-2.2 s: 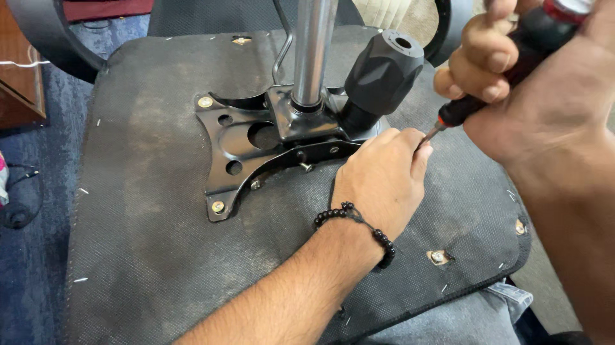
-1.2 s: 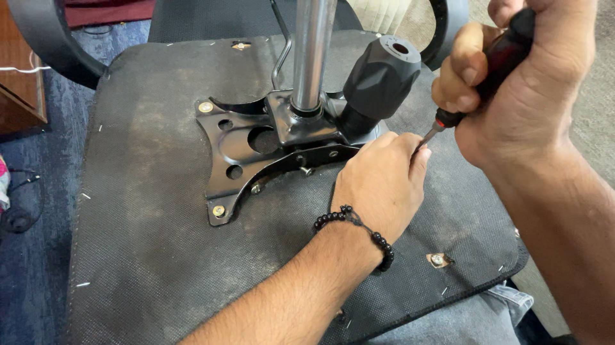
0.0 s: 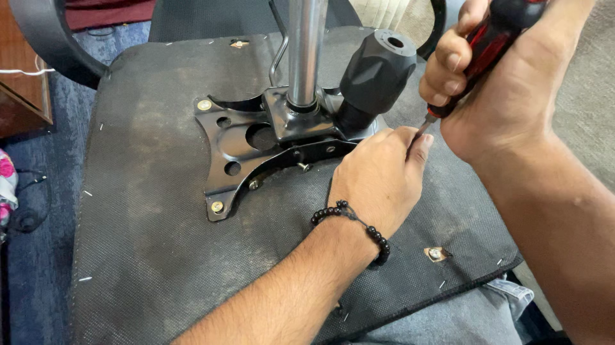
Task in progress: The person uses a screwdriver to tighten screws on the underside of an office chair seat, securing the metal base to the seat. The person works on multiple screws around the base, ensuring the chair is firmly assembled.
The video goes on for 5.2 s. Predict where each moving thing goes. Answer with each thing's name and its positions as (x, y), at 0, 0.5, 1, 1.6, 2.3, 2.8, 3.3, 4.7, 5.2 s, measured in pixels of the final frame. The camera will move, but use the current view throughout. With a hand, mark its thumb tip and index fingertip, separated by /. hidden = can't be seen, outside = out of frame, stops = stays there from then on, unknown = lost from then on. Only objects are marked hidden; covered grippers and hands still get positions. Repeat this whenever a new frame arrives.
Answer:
red and black screwdriver: (466, 73) (468, 70) (466, 69) (466, 70) (465, 70) (461, 73) (493, 78) (488, 76) (477, 78)
left hand: (428, 139)/(415, 149) (429, 137)/(419, 139) (427, 138)/(418, 135) (427, 140)/(417, 137) (427, 137)/(417, 137) (428, 137)/(418, 141) (435, 140)/(423, 144) stops
right hand: (590, 13)/(481, 63) (550, 0)/(471, 52) outside/(470, 54) (557, 5)/(466, 61) (549, 5)/(469, 55) (557, 17)/(485, 59) (562, 23)/(490, 62) (577, 6)/(497, 72) (566, 14)/(488, 77)

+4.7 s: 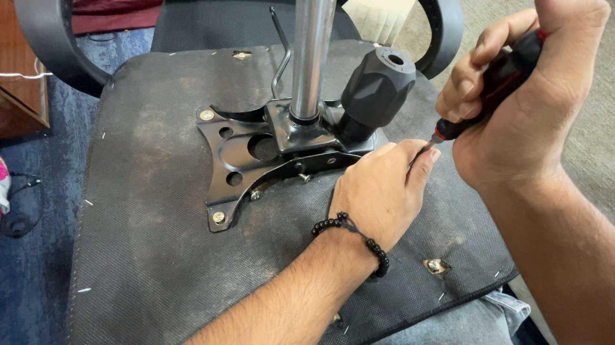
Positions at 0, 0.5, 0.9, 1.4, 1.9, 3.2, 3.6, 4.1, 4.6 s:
red and black screwdriver: (485, 94) (475, 96) (472, 96) (475, 99) (477, 98) (492, 91) (488, 89) (495, 90) (469, 96)
right hand: (572, 31)/(494, 91) (561, 39)/(485, 95) (564, 36)/(482, 92) (564, 41)/(486, 96) (556, 42)/(499, 79) (562, 42)/(505, 80) (560, 45)/(509, 72) (576, 56)/(508, 87) (532, 26)/(475, 91)

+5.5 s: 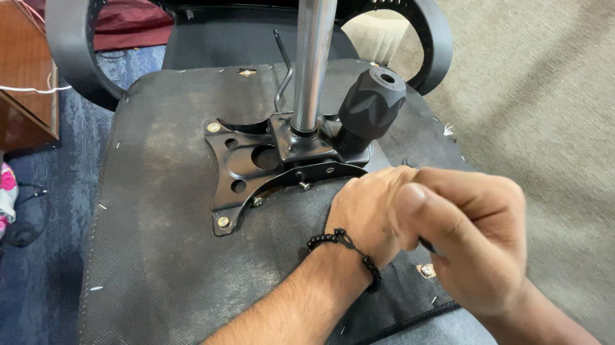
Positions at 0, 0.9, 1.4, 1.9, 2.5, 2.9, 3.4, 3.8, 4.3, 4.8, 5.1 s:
red and black screwdriver: (428, 241) (464, 202) (500, 159) (450, 176) (331, 152) (309, 172) (286, 198) (314, 198) (315, 181) (317, 192) (323, 191)
left hand: (417, 208)/(414, 196) (424, 195)/(404, 165) (424, 184)/(393, 127) (363, 196)/(331, 159) (261, 192)/(210, 156) (277, 181)/(266, 170) (269, 158)/(270, 185) (273, 154)/(265, 169) (270, 177)/(262, 141) (299, 183)/(267, 136) (327, 196)/(276, 128)
right hand: (417, 191)/(407, 222) (463, 225)/(493, 194) (510, 163)/(521, 136) (461, 189)/(483, 146) (344, 178)/(362, 126) (279, 186)/(290, 147) (266, 231)/(306, 182) (327, 228)/(336, 193) (357, 139)/(381, 220) (330, 230)/(312, 183) (333, 197)/(340, 187)

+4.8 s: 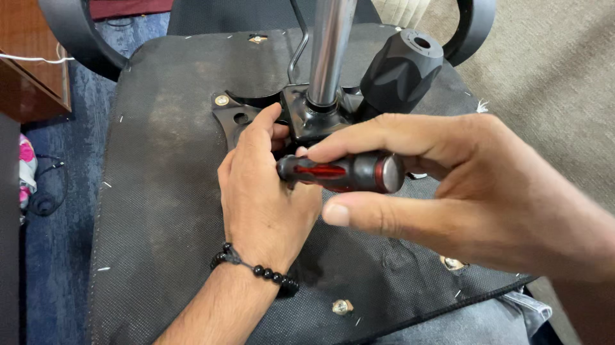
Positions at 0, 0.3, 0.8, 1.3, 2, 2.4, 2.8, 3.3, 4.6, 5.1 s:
red and black screwdriver: (329, 171) (336, 169) (349, 168) (339, 174) (335, 181) (341, 176) (347, 178) (344, 162) (347, 178) (339, 177)
left hand: (310, 160)/(274, 107) (340, 175)/(283, 96) (330, 149)/(280, 106) (329, 152)/(283, 106) (323, 149)/(284, 114) (323, 147)/(285, 110) (321, 148)/(284, 108) (323, 145)/(284, 105) (322, 148)/(284, 110) (321, 148)/(283, 112)
right hand: (344, 215)/(324, 160) (347, 177)/(355, 165) (348, 199)/(351, 157) (348, 150)/(387, 179) (344, 174)/(369, 202) (387, 169)/(392, 172) (364, 187)/(367, 180) (374, 168)/(374, 146) (352, 198)/(353, 178) (375, 153)/(386, 219)

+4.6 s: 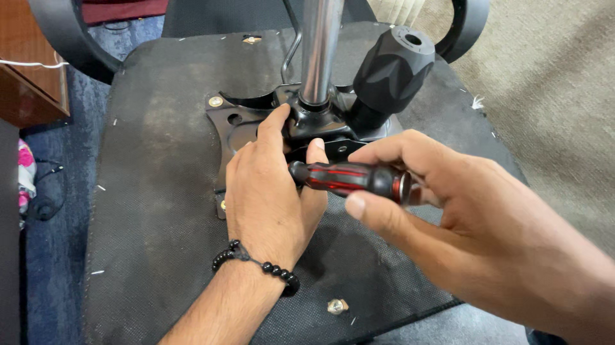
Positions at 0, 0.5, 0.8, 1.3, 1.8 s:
right hand: (346, 199)/(348, 178) (370, 153)/(383, 219) (357, 207)/(356, 184) (373, 133)/(390, 195) (351, 166)/(363, 159)

